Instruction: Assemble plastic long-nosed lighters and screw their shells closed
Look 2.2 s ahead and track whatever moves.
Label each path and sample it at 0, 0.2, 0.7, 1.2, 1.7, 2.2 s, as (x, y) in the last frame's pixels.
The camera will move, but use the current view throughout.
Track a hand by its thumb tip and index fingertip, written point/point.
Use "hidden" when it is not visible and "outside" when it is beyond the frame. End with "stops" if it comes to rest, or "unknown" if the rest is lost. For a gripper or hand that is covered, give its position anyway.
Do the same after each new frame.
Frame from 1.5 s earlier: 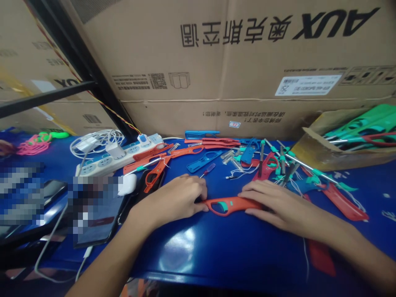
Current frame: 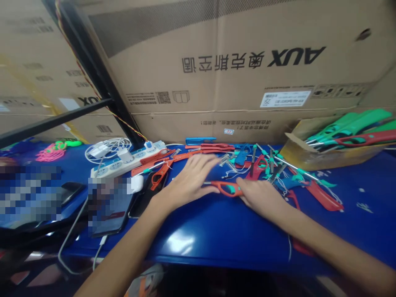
orange long-nosed lighter: (228, 189) (229, 168) (218, 180) (218, 186) (215, 177) (216, 180)
left hand: (223, 192)/(220, 175) (218, 179)/(208, 169) (212, 161)/(224, 170) (231, 178)/(231, 186) (228, 176)/(222, 188) (229, 186)/(219, 193)
right hand: (243, 190)/(239, 190) (229, 176)/(230, 179) (208, 197)/(217, 212) (269, 133)/(251, 131) (227, 172)/(225, 172) (229, 176)/(223, 171)

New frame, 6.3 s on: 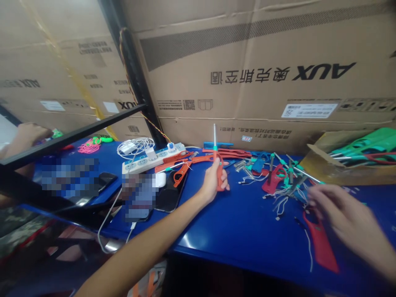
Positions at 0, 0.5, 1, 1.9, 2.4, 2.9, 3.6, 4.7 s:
orange long-nosed lighter: (218, 171) (220, 171) (220, 172) (218, 172) (218, 171) (207, 164) (194, 150) (211, 167)
left hand: (221, 156)/(230, 163) (220, 156)/(229, 164) (220, 157)/(230, 166) (219, 153)/(230, 162) (220, 152)/(231, 162) (207, 147)/(220, 153) (192, 132)/(207, 139) (212, 155)/(225, 157)
right hand: (310, 189)/(308, 195) (232, 182)/(229, 184) (228, 189)/(224, 190) (227, 197)/(221, 189) (302, 196)/(317, 205) (334, 181)/(344, 190) (309, 170)/(316, 176) (247, 171)/(243, 169)

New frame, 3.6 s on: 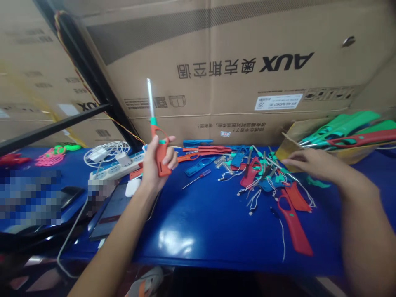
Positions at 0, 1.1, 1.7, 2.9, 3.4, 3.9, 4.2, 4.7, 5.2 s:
orange long-nosed lighter: (161, 153) (185, 168) (200, 175) (199, 175) (195, 170) (182, 164) (179, 163) (180, 164) (182, 165)
small screwdriver with translucent handle: (202, 175) hidden (224, 180) (220, 182) (221, 184) (213, 190) (215, 182) stops
left hand: (157, 133)/(175, 139) (185, 156)/(199, 156) (202, 160)/(214, 168) (203, 161)/(211, 166) (198, 159)/(205, 164) (182, 150)/(194, 154) (180, 148)/(191, 154) (181, 150)/(191, 155) (182, 150)/(193, 157)
right hand: (281, 160)/(288, 165) (221, 169)/(219, 167) (225, 178)/(223, 175) (220, 184)/(219, 182) (220, 190)/(219, 184) (212, 193)/(211, 189) (217, 185)/(212, 181) (213, 188)/(210, 185) (216, 190)/(212, 187)

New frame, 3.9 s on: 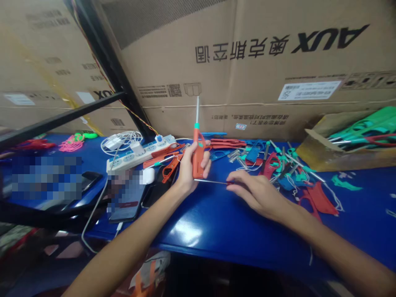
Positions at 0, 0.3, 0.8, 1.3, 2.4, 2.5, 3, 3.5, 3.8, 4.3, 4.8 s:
small screwdriver with translucent handle: (230, 183) (233, 175) (231, 178) (233, 178) (236, 184) (236, 185) (238, 184) (234, 179) (232, 178) (231, 177) (232, 180)
left hand: (199, 140)/(211, 145) (197, 138)/(207, 145) (198, 140)/(207, 146) (198, 140)/(209, 148) (205, 143)/(214, 150) (206, 143)/(215, 151) (203, 142)/(210, 153) (204, 143)/(210, 155) (193, 137)/(205, 144) (199, 141)/(203, 155) (196, 139)/(203, 153)
right hand: (229, 186)/(227, 182) (236, 178)/(231, 174) (231, 182)/(227, 178) (234, 184)/(229, 180) (228, 187)/(233, 182) (231, 190)/(233, 182) (230, 188)/(231, 180) (234, 181)/(234, 179) (235, 182)/(228, 181) (235, 182)/(228, 179) (233, 185)/(233, 181)

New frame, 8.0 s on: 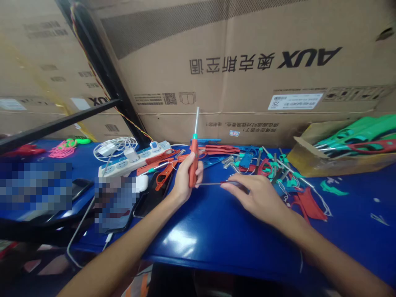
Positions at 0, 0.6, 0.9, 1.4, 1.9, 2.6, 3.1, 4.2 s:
orange long-nosed lighter: (194, 163) (194, 162) (192, 161) (190, 161) (185, 156) (229, 172) (249, 165) (260, 159)
small screwdriver with translucent handle: (226, 184) (222, 189) (220, 188) (219, 190) (224, 184) (230, 187) stops
left hand: (195, 151)/(202, 165) (195, 151)/(199, 168) (192, 148)/(196, 169) (194, 151)/(200, 169) (195, 151)/(192, 150) (220, 170)/(228, 171) (226, 177)/(227, 160) (228, 186)/(236, 178)
right hand: (223, 185)/(228, 189) (219, 190)/(220, 199) (217, 196)/(211, 186) (215, 188)/(211, 196) (225, 186)/(220, 183) (225, 178)/(225, 166) (233, 166)/(242, 177) (250, 160)/(252, 159)

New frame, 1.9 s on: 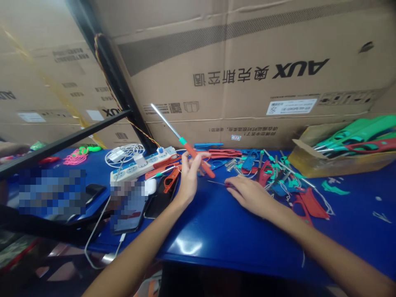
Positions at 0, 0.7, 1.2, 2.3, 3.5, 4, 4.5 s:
orange long-nosed lighter: (197, 158) (232, 171) (249, 165) (259, 159) (281, 147) (331, 144) (373, 142)
left hand: (201, 155)/(197, 154) (224, 172)/(231, 173) (230, 178)/(230, 162) (232, 186)/(239, 180) (230, 188)/(232, 180) (234, 191)/(235, 180) (229, 188)/(231, 177)
right hand: (229, 187)/(225, 185) (229, 179)/(228, 168) (236, 168)/(245, 178) (252, 162)/(254, 161) (260, 155)/(274, 145) unknown

